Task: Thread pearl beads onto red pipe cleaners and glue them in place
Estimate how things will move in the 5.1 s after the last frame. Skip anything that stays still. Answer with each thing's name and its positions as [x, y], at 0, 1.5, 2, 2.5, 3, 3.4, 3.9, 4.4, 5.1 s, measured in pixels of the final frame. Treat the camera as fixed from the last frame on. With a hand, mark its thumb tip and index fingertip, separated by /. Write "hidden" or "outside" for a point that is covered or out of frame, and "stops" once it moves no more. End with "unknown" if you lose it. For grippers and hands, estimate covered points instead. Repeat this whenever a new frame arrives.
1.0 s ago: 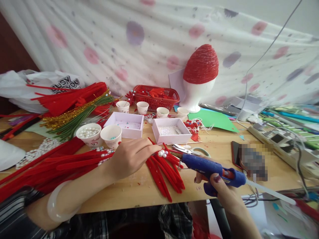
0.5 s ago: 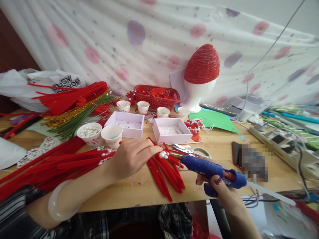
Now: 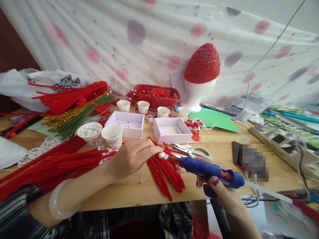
blue hot glue gun: [212, 173] [212, 172] [214, 173] [215, 155] [227, 145] [221, 146] stops
red pipe cleaner with pearl bead cluster: [162, 156] [162, 156] [163, 157] [160, 152] [145, 133] [145, 134] [148, 135] [151, 139] [155, 144]
left hand: [153, 153]/[162, 152] [153, 151]/[162, 154] [153, 153]/[163, 154] [153, 151]/[161, 152] [151, 133]/[151, 141] [151, 134]/[149, 142] [153, 134]/[152, 142] [155, 139]/[156, 148] [156, 144]/[159, 154]
right hand: [211, 176]/[196, 181] [212, 176]/[193, 167] [214, 175]/[193, 161] [208, 152]/[204, 163] [220, 149]/[226, 162] [177, 130]/[177, 131] [164, 127]/[164, 124] [164, 120]/[169, 125] [157, 129]/[161, 134]

